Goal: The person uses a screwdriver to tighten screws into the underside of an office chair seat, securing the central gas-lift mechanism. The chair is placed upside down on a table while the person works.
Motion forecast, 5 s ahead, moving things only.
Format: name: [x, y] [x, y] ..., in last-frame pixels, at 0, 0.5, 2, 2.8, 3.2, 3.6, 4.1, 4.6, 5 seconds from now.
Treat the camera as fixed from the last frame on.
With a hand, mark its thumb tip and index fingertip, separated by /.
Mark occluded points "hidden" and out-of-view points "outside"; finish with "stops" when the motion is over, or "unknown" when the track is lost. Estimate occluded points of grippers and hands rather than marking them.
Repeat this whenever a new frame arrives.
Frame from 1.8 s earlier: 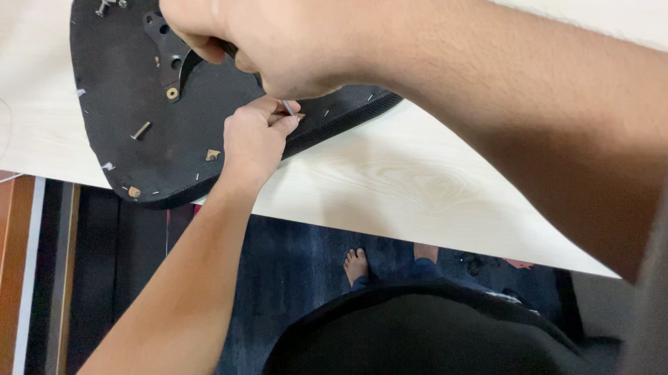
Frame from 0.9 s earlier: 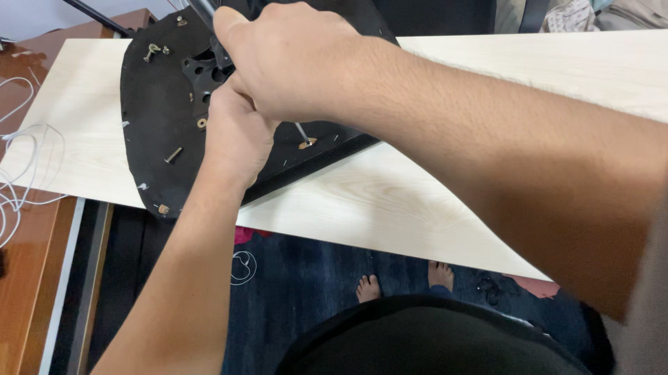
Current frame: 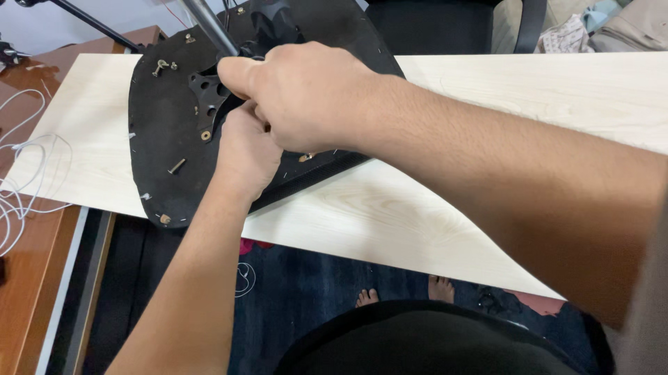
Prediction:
black-handled screwdriver: [269, 127] [282, 129] [283, 108] [284, 109] [289, 113] [287, 128] [290, 113] [291, 112] [291, 120]
left hand: [295, 119]/[291, 114] [313, 126]/[306, 117] [293, 163]/[285, 127] [297, 128]/[294, 111] [302, 129]/[295, 119] [306, 140]/[304, 137] [305, 136]/[301, 130] [308, 140]/[304, 137] [306, 142]/[303, 135]
right hand: [279, 120]/[255, 92] [260, 101]/[265, 67] [291, 86]/[283, 84] [274, 104]/[272, 89] [265, 96]/[273, 90] [276, 98]/[285, 95] [276, 105]/[282, 102] [276, 104]/[281, 101] [259, 86]/[284, 105]

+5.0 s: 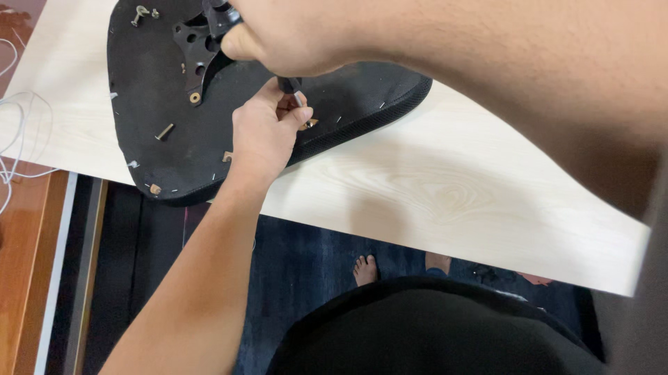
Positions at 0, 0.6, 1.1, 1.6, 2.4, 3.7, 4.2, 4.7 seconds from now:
black-handled screwdriver: [287, 83] [279, 83] [282, 96] [283, 114] [286, 119] [288, 95] [291, 85] [293, 90]
left hand: [306, 109]/[302, 101] [301, 106]/[300, 98] [300, 105]/[297, 88] [309, 113]/[300, 110] [311, 119]/[301, 116] [299, 84]/[285, 75] [301, 69]/[281, 43] [306, 76]/[292, 61]
right hand: [246, 41]/[278, 65] [264, 55]/[258, 52] [253, 46]/[248, 15] [218, 59]/[253, 15] [238, 56]/[244, 32] [215, 59]/outside [272, 56]/[264, 28] [282, 78]/[259, 58]

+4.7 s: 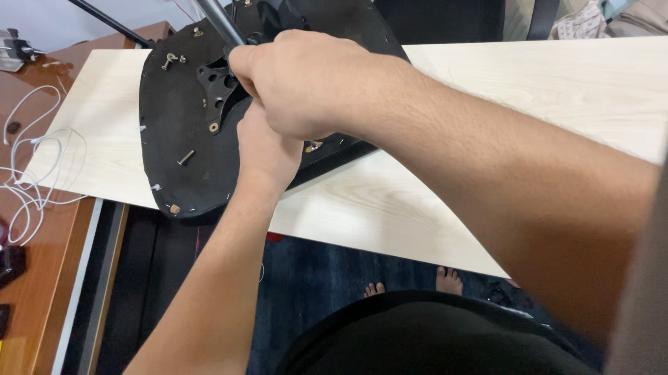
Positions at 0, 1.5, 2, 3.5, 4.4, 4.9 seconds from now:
black-handled screwdriver: [292, 117] [290, 125] [289, 124] [293, 124] [290, 121] [280, 110]
left hand: [304, 105]/[294, 94] [315, 112]/[301, 91] [310, 114]/[297, 97] [308, 114]/[293, 110] [300, 111]/[290, 90] [302, 122]/[294, 118]
right hand: [283, 106]/[265, 90] [286, 95]/[275, 52] [277, 86]/[292, 58] [246, 79]/[273, 47] [287, 106]/[275, 84] [281, 109]/[267, 101]

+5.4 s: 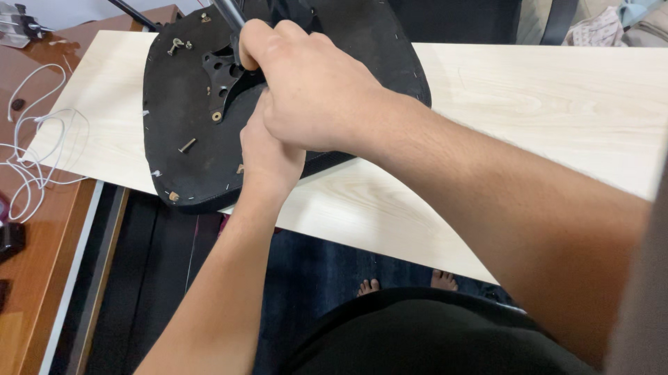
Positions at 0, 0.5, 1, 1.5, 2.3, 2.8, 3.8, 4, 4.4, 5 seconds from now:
black-handled screwdriver: [280, 93] [271, 81] [269, 80] [266, 79] [271, 79] [279, 61] [288, 98] [297, 98] [291, 97] [288, 99]
left hand: [305, 109]/[293, 92] [307, 125]/[304, 117] [310, 126]/[295, 99] [310, 118]/[293, 102] [318, 105]/[298, 86] [323, 103]/[297, 79] [312, 108]/[295, 93] [295, 110]/[260, 59] [312, 118]/[297, 99] [308, 110]/[295, 93]
right hand: [279, 90]/[255, 59] [279, 90]/[268, 86] [280, 96]/[256, 62] [250, 87]/[244, 51] [261, 72]/[235, 58] [261, 58]/[252, 49] [263, 65]/[265, 50] [267, 53]/[267, 50] [262, 63]/[256, 45] [266, 71]/[260, 59]

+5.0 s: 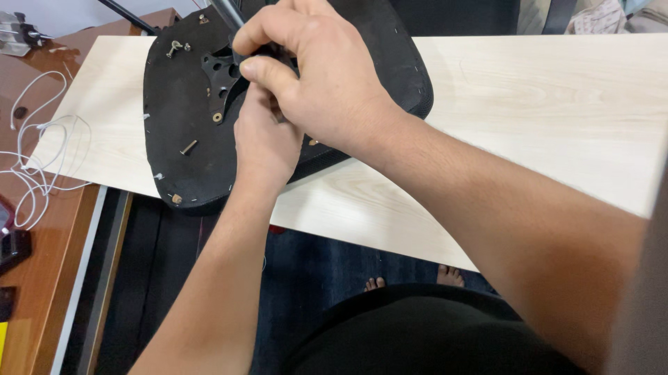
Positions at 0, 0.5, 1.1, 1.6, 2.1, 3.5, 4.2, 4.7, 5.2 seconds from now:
left hand: [303, 105]/[290, 89] [312, 104]/[289, 82] [302, 100]/[290, 83] [311, 101]/[290, 81] [305, 98]/[288, 97] [312, 100]/[293, 91] [304, 111]/[300, 98] [313, 98]/[298, 69] [306, 103]/[301, 89]
right hand: [256, 65]/[250, 53] [252, 62]/[254, 53] [265, 52]/[251, 42] [266, 66]/[258, 43] [264, 92]/[249, 58] [276, 75]/[257, 37] [270, 51]/[245, 28] [256, 61]/[230, 42] [246, 57]/[226, 39]

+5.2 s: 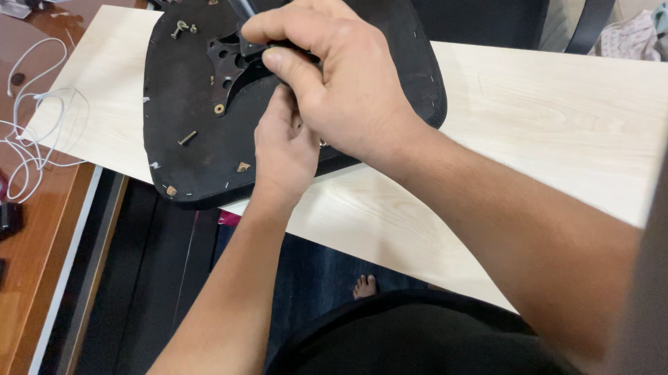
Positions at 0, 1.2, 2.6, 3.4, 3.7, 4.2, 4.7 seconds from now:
black-handled screwdriver: [296, 96] [312, 88] [302, 105] [300, 97] [296, 90] [290, 79] [301, 90]
left hand: [321, 101]/[317, 86] [313, 103]/[312, 85] [328, 102]/[312, 88] [314, 103]/[311, 92] [307, 91]/[310, 79] [322, 103]/[312, 91] [320, 101]/[308, 92]
right hand: [266, 51]/[248, 31] [300, 54]/[282, 21] [282, 68]/[270, 48] [287, 78]/[282, 52] [294, 66]/[273, 42] [266, 80]/[256, 45] [268, 67]/[267, 40]

